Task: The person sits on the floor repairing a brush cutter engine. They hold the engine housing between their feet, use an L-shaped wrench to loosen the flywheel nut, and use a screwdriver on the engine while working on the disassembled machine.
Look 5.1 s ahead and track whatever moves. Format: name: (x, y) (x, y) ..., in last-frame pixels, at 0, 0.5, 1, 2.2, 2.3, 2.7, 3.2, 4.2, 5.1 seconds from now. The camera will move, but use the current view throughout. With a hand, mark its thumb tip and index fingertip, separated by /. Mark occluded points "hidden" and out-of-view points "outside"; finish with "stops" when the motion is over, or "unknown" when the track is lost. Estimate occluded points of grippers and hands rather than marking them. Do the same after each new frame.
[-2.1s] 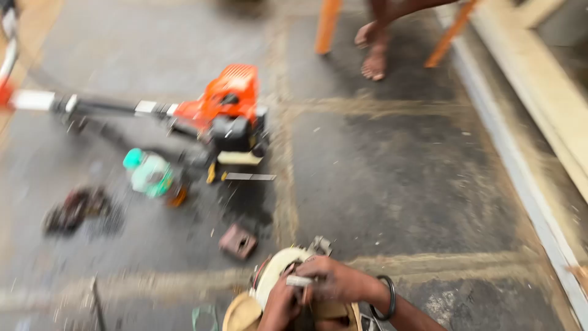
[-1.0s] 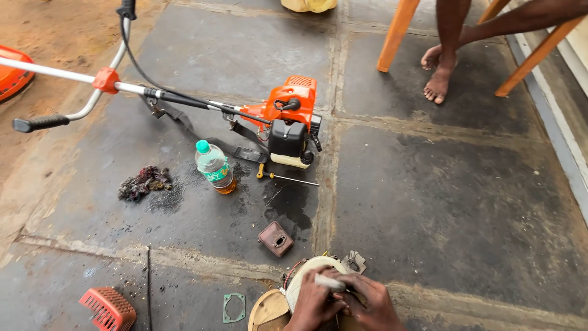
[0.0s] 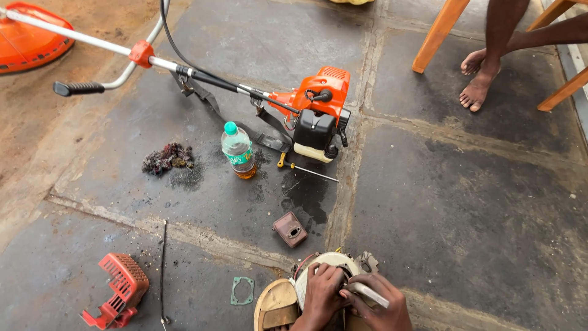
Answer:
L-shaped steel wrench: (367, 293) (365, 302) (359, 274) (388, 291) (393, 292) (412, 280) (433, 296) (409, 323) (409, 323)
cream engine housing: (325, 278) (328, 279) (329, 277) (331, 278) (334, 278) (337, 279) stops
left hand: (350, 293)/(343, 282) (350, 303)/(352, 282) (348, 296)/(352, 282) (344, 304)/(344, 268) (341, 301)/(348, 269) (345, 300)/(351, 285) (350, 297)/(350, 287) (342, 285)/(350, 272) (348, 290)/(350, 275)
right hand: (346, 292)/(353, 275) (347, 300)/(350, 280) (352, 288)/(358, 264) (358, 283)/(365, 271) (364, 287)/(368, 275) (424, 280)/(431, 278) (431, 285)/(431, 280) (351, 308)/(348, 288) (393, 301)/(387, 299)

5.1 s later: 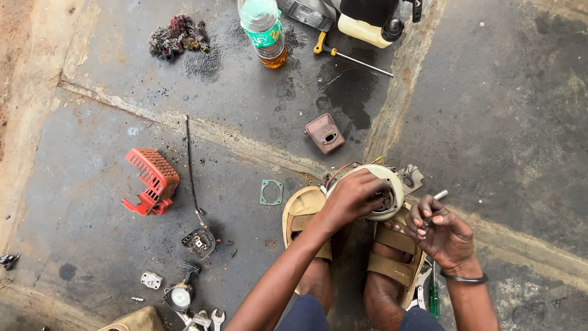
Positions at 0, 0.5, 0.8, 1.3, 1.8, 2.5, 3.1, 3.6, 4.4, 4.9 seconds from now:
cream engine housing: (369, 191) (356, 190) (362, 192) (361, 193) (349, 197) (349, 197) (349, 197) (349, 198) (357, 204) (347, 222)
round rusty clutch assembly: (379, 197) (375, 197) (373, 198) (371, 199) (318, 182) (275, 196) (270, 197) stops
left hand: (382, 202)/(387, 188) (392, 222)/(403, 194) (368, 212)/(368, 186) (367, 212)/(363, 190) (323, 188)/(319, 173) (271, 191)/(274, 190) (266, 195)/(265, 193) (321, 213)/(297, 177) (327, 232)/(331, 180) (322, 252)/(324, 197)
right hand: (434, 219)/(428, 215) (414, 204)/(404, 205) (425, 177)/(419, 186) (404, 183)/(416, 178) (402, 186)/(405, 172) (365, 206)/(348, 199) (401, 183)/(403, 179) (410, 198)/(411, 187) (373, 201)/(383, 187) (452, 217)/(460, 212)

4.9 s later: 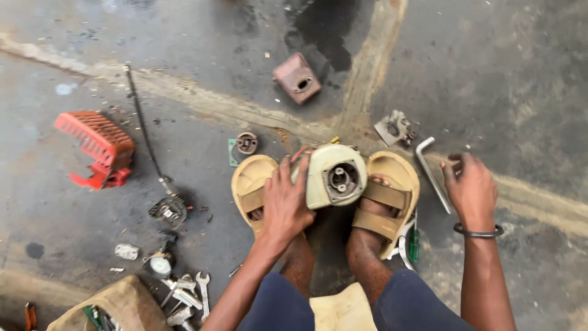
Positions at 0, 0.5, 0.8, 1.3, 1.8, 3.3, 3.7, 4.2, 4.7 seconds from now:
small steel socket: hidden hidden (429, 183) (336, 189) (345, 194) (324, 189) stops
left hand: (304, 211)/(305, 155) (302, 213)/(303, 158) (303, 212)/(304, 158) (303, 213)/(299, 158) (304, 211)/(298, 158) (302, 213)/(297, 159) (303, 209)/(297, 159) (307, 216)/(298, 158) (335, 205)/(325, 179)
right hand: (444, 164)/(453, 158) (419, 199)/(414, 179) (422, 189)/(418, 178) (333, 198)/(337, 184) (342, 196)/(351, 167) (323, 195)/(326, 183) (326, 193)/(326, 181) (327, 193)/(331, 183) (386, 186)/(384, 168)

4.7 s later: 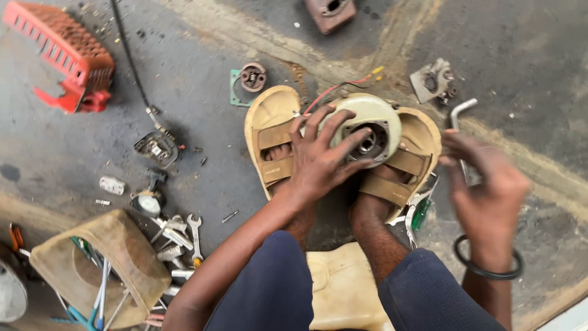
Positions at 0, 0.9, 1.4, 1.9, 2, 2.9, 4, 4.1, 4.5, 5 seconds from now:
L-shaped steel wrench: (459, 142) (454, 141) (453, 154) (449, 150) (448, 152) (460, 154) (452, 170) (431, 174) (401, 166) (417, 170)
left hand: (369, 164)/(366, 131) (363, 155)/(372, 135) (366, 149)/(371, 130) (374, 151)/(369, 132) (369, 152)/(366, 133) (364, 148)/(368, 128) (363, 151)/(369, 129) stops
right hand: (443, 155)/(451, 134) (449, 148)/(462, 144) (449, 156)/(455, 155) (443, 157)/(450, 149) (442, 159)/(448, 149) (459, 163)/(454, 151) (451, 185)/(449, 169) (438, 196)/(438, 183) (414, 179)/(412, 163) (435, 180)/(441, 168)

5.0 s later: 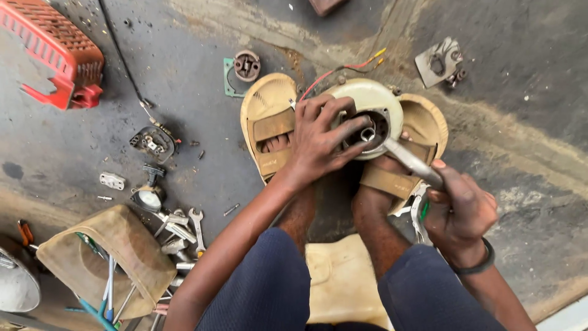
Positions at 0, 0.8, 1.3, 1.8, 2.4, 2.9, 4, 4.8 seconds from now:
L-shaped steel wrench: (419, 167) (399, 155) (447, 160) (452, 160) (462, 144) (423, 143) (541, 135) (482, 149)
cream engine housing: (358, 119) (353, 121) (354, 120) (362, 119) (365, 117) (366, 116) (365, 107) (362, 110)
small steel socket: (367, 135) (363, 134) (365, 133) (373, 132) (373, 130) (374, 119) stops
left hand: (363, 146)/(364, 120) (361, 147)/(360, 120) (350, 146)/(363, 124) (368, 145)/(369, 117) (364, 145)/(369, 108) (341, 174)/(339, 91) (344, 143)/(352, 86) (358, 140)/(381, 87)
right hand: (439, 178)/(445, 166) (417, 167)/(419, 149) (447, 170)/(461, 153) (439, 167)/(435, 157) (450, 155)/(441, 158) (431, 166)/(429, 155) (500, 142)/(503, 122) (467, 167)/(469, 146)

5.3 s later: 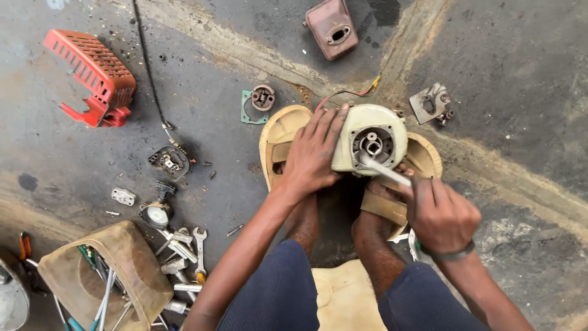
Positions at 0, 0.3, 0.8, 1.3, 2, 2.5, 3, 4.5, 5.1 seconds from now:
L-shaped steel wrench: (393, 176) (400, 171) (366, 249) (461, 171) (478, 182) (472, 174) stops
cream engine housing: (365, 140) (366, 141) (365, 141) (363, 147) (372, 144) (378, 140) stops
green-handled screwdriver: (426, 231) (426, 231) (426, 231) (426, 231) (426, 231) (437, 222) (419, 168) (396, 160) (412, 136)
left hand: (339, 174)/(343, 106) (340, 174)/(345, 107) (335, 172)/(341, 108) (369, 181)/(380, 134) (377, 165)/(376, 156) (381, 165)/(398, 99) (372, 181)/(402, 107) (371, 178)/(400, 110) (372, 181)/(398, 113)
right hand: (397, 191)/(417, 185) (406, 187)/(428, 188) (389, 250)/(412, 227) (464, 179)/(466, 192) (458, 202)/(481, 194) (428, 226)/(440, 219) (418, 191)/(413, 157) (404, 180)/(402, 158) (419, 144)/(422, 115)

